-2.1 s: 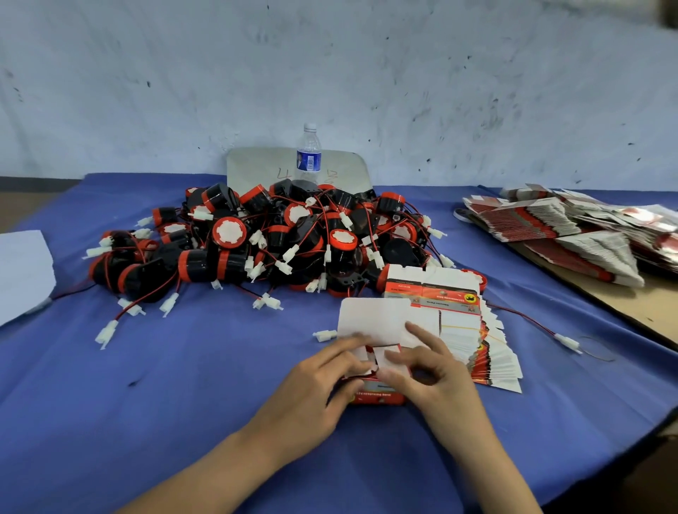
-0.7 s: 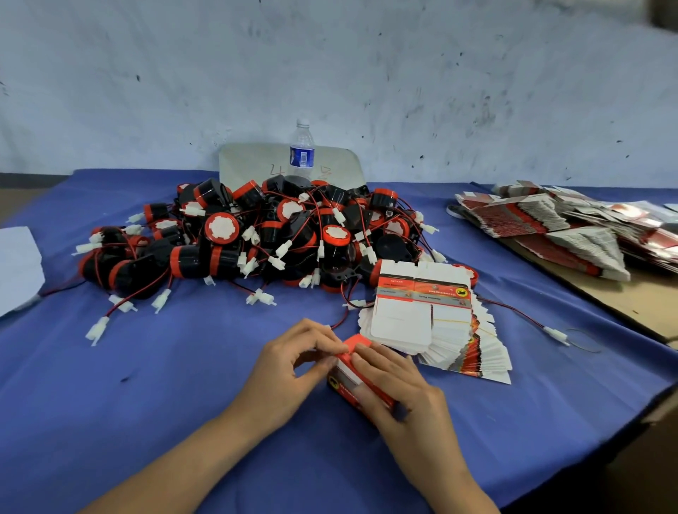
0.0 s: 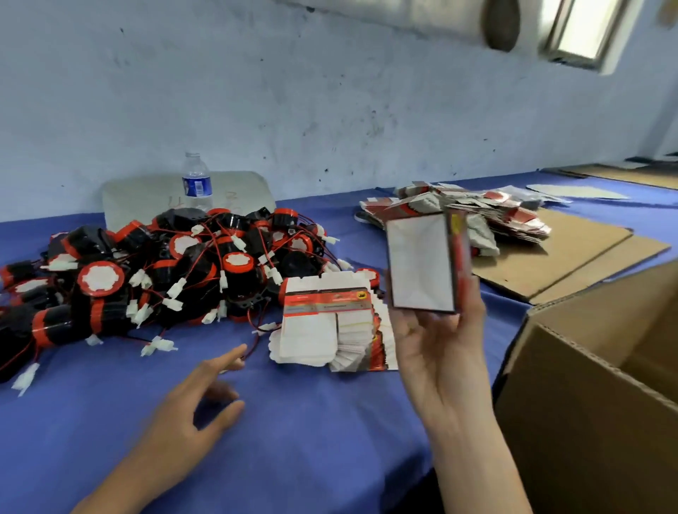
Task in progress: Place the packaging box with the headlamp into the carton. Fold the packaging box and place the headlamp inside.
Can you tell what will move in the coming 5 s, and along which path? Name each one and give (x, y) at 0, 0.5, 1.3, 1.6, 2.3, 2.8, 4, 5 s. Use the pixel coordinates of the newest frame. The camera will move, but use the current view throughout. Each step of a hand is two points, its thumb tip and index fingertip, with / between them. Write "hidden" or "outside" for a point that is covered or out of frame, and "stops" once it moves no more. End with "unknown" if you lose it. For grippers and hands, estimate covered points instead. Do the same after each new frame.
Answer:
red and white packaging box: (323, 309) (323, 309) (330, 306) (317, 264) (297, 343) (304, 345) (313, 340) (294, 396)
left hand: (241, 405)/(245, 348) (240, 419)/(264, 374) (321, 312)/(302, 305) (312, 278)/(281, 268) (290, 368)/(263, 332) (275, 370)/(280, 333) (324, 409)/(283, 314) (292, 376)/(295, 376)
right hand: (455, 280)/(418, 258) (571, 279)/(530, 251) (358, 356)/(366, 329) (362, 359)/(365, 362) (365, 367)/(297, 314) (306, 341)/(337, 292) (308, 344)/(353, 276) (297, 370)/(288, 308)

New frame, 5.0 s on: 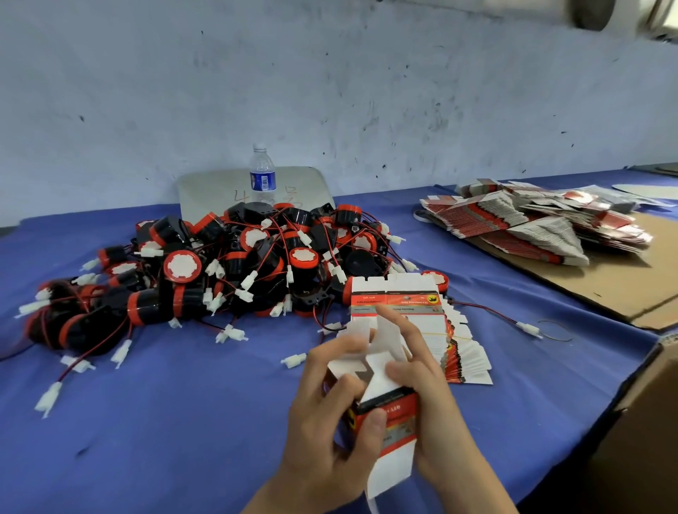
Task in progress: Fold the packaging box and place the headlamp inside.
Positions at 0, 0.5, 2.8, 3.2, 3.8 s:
red and white packaging box: (381, 408) (394, 411) hidden (389, 410) (358, 389)
left hand: (382, 387)/(381, 385) (393, 394)/(406, 355) unknown
right hand: (383, 379)/(370, 311) (388, 340)/(371, 321) unknown

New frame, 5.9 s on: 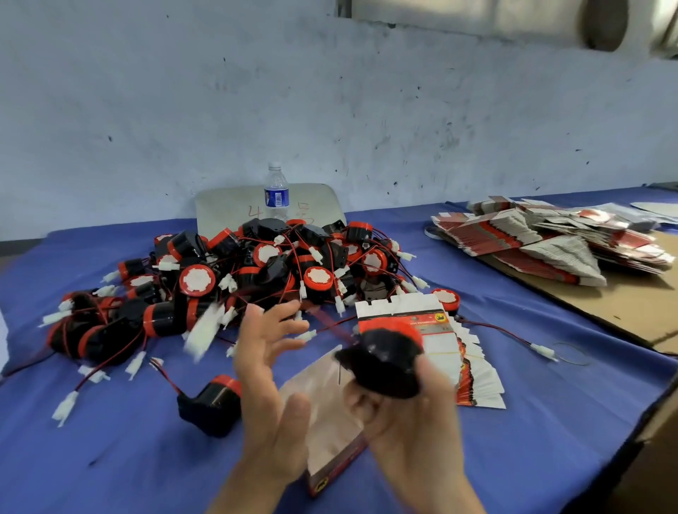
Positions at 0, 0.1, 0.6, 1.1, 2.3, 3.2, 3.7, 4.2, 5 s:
red and white packaging box: (328, 424) (328, 424) (348, 406) (349, 400) (364, 428) (355, 436) (360, 428) (374, 423) (367, 414)
black and red wired headlamp: (386, 358) (441, 351) (401, 401) (341, 405) (354, 428) (355, 425) (357, 430) (364, 429) hidden
left hand: (293, 359)/(281, 293) (335, 374)/(289, 295) (385, 439)/(320, 319) (372, 430)/(323, 325) (365, 410)/(343, 442) (353, 403)/(356, 391) (396, 450)/(354, 347) (390, 445)/(389, 385) (373, 415)/(363, 360)
right hand: (399, 385)/(347, 346) (464, 338)/(430, 322) (372, 398)/(391, 358) (333, 394)/(327, 387) (400, 335)/(416, 305) (371, 398)/(367, 398) (381, 421)/(342, 393) (402, 413)/(422, 349) (386, 416)/(375, 398)

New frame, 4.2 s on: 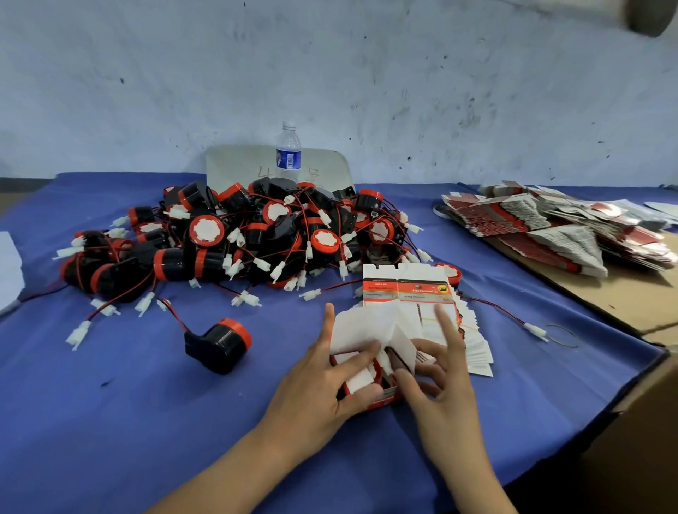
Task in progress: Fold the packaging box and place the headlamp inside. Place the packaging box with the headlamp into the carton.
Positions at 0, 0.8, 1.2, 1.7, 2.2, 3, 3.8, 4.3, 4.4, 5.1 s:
red and white packaging box: (371, 369) (363, 363) (359, 357) (366, 358) (365, 366) (368, 372) (370, 370) (640, 293) outside hidden
left hand: (383, 392)/(387, 340) (369, 366)/(364, 318) (321, 388)/(351, 355) (368, 390)/(368, 361) (383, 388)/(380, 363) (351, 357)/(360, 333) (351, 395)/(362, 340) (622, 336)/(607, 260) outside (416, 321)/(390, 288)
right hand: (396, 367)/(423, 309) (380, 369)/(372, 352) (368, 360)/(364, 348) (371, 332)/(395, 295) (363, 346)/(363, 335) (372, 371)/(364, 351) (368, 384)/(363, 360) unknown

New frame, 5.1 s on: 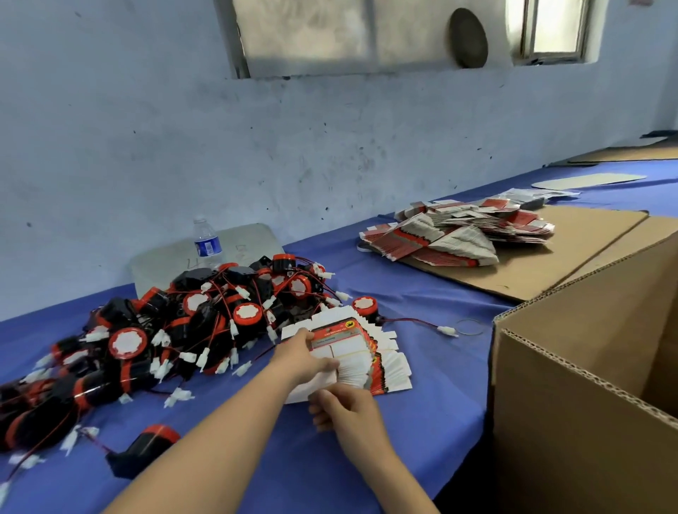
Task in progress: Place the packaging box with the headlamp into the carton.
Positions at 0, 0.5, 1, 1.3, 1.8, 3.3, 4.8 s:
red and white packaging box: (326, 341) (327, 339) (331, 336) (332, 334) (349, 333) (261, 388) hidden
left hand: (338, 361)/(314, 338) (329, 339)/(301, 333) (335, 350)/(312, 322) (345, 328)/(318, 302) (371, 305)/(321, 293) (308, 408)/(256, 345) unknown
right hand: (320, 392)/(304, 405) (315, 393)/(303, 403) (315, 395)/(299, 404) (317, 400)/(300, 405) (314, 402)/(299, 412) (275, 401)/(277, 359) unknown

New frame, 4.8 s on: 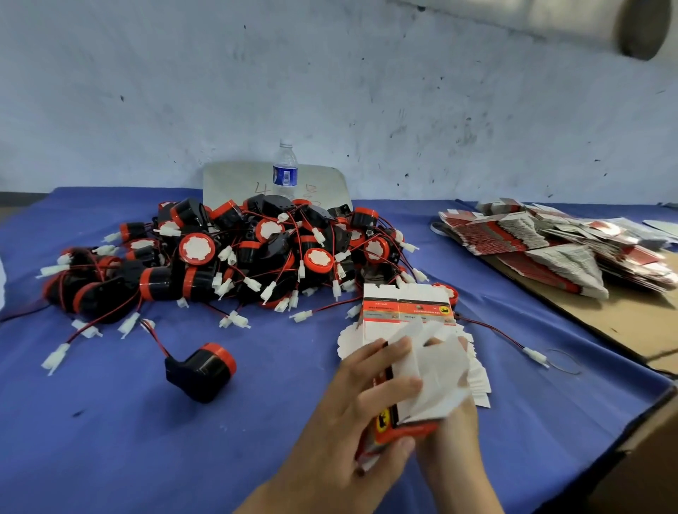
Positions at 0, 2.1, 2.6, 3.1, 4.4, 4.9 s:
black and red wired headlamp: (203, 372) (203, 372) (203, 372) (203, 372) (328, 377) (331, 382)

